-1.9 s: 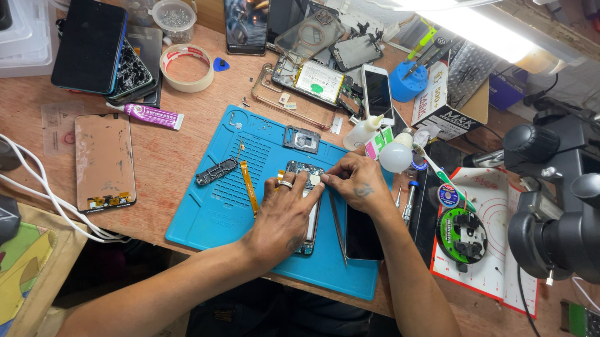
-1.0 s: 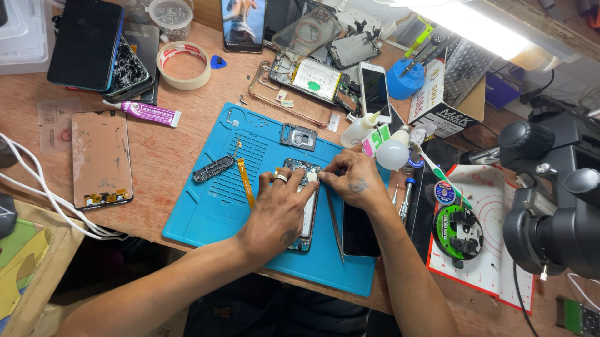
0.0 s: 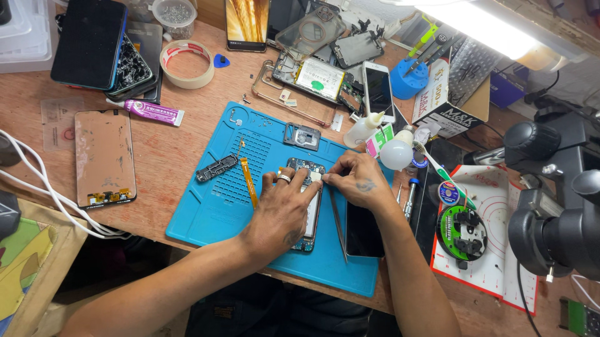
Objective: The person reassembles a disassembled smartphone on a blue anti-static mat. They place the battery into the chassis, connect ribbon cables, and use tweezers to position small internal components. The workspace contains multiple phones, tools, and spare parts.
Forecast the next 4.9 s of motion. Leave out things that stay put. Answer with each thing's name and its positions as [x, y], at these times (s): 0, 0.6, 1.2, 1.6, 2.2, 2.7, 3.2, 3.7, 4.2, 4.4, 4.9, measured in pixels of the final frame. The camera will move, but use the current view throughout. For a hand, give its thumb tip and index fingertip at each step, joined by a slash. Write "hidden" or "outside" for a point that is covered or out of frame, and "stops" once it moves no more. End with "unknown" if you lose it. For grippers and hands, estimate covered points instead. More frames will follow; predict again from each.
precision screwdriver with red cap: hidden hidden hidden hidden hidden [394, 240] [396, 240] [421, 232] [334, 169] [312, 147] [314, 115]
left hand: [296, 207]/[316, 179] [295, 209]/[316, 180] [296, 211]/[315, 181] [296, 209]/[316, 180] [297, 198]/[318, 170] [266, 151]/[278, 134] [256, 143]/[269, 132] [244, 138]/[258, 129] [272, 143]/[283, 137] [291, 156]/[295, 153] [262, 134]/[266, 124]
right hand: [325, 179]/[333, 178] [325, 180]/[333, 179] [325, 180]/[333, 179] [325, 180]/[333, 179] [337, 172]/[342, 171] [414, 190]/[410, 181] [392, 264]/[386, 244] [424, 245]/[427, 236] [367, 174]/[361, 169] [347, 131]/[338, 130] [302, 118]/[319, 95]

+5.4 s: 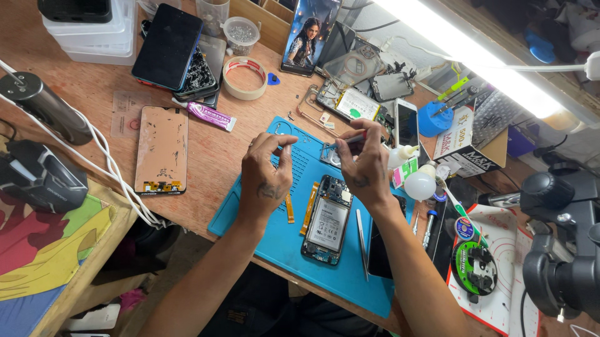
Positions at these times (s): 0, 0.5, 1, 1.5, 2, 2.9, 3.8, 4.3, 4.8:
precision screwdriver with red cap: [349, 139] [351, 140] [354, 140] [389, 175] [383, 195] [380, 197] [368, 187] [368, 191] hidden
left hand: [289, 147]/[296, 139] [292, 150]/[298, 141] [294, 151]/[298, 142] [310, 169]/[311, 160] [303, 188]/[319, 184] [302, 188]/[317, 185] [304, 187]/[319, 185] [301, 184]/[317, 181] [297, 180]/[315, 178]
right hand: [340, 140]/[357, 124] [342, 139]/[358, 124] [343, 140]/[360, 125] [375, 174]/[397, 161] [370, 195]/[389, 178] [368, 198]/[387, 181] [353, 194]/[367, 168] [357, 189]/[360, 173] [351, 188]/[360, 180]

